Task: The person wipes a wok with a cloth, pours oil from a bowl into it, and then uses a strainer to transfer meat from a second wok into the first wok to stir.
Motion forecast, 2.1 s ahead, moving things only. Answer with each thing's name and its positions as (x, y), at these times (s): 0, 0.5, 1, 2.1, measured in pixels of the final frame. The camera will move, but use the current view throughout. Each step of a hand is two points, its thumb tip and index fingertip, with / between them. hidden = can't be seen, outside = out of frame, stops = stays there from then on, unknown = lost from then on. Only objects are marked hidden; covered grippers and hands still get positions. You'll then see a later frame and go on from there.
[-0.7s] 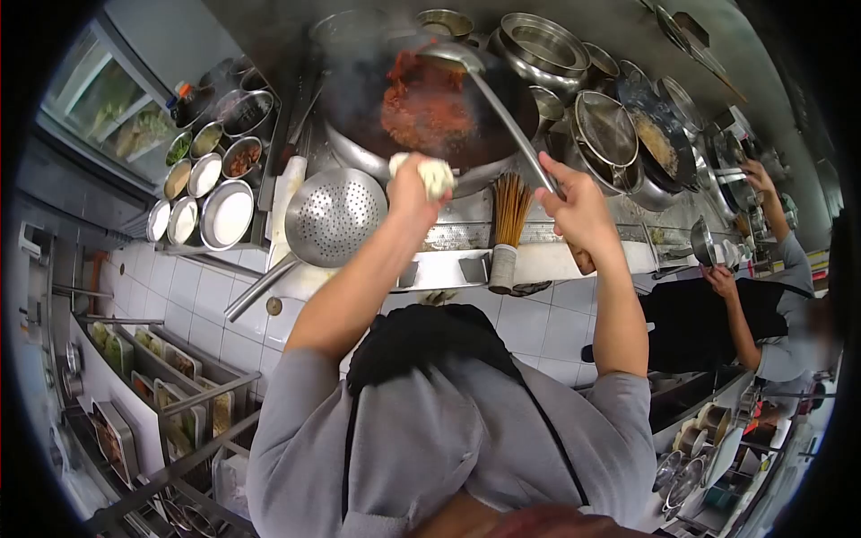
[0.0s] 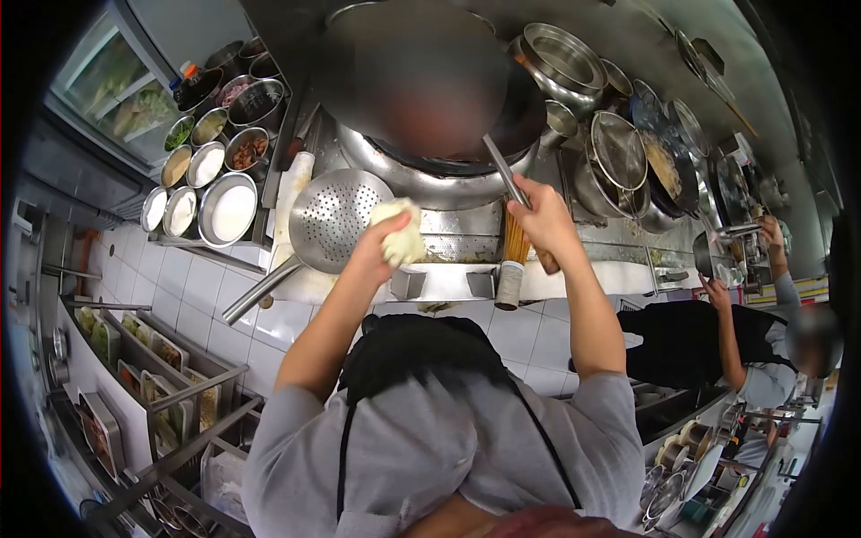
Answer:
pale yellow cloth: (400, 233) (347, 262) (386, 322) (440, 333)
long metal ladle with wooden handle: (500, 164) (485, 144) (483, 181) (483, 181)
left hand: (402, 213)/(409, 211) (348, 242)/(364, 239) (401, 325)/(410, 316) (406, 354)/(403, 332)
right hand: (517, 208)/(520, 180) (502, 190)/(510, 167) (538, 258)/(522, 269) (449, 384)/(451, 386)

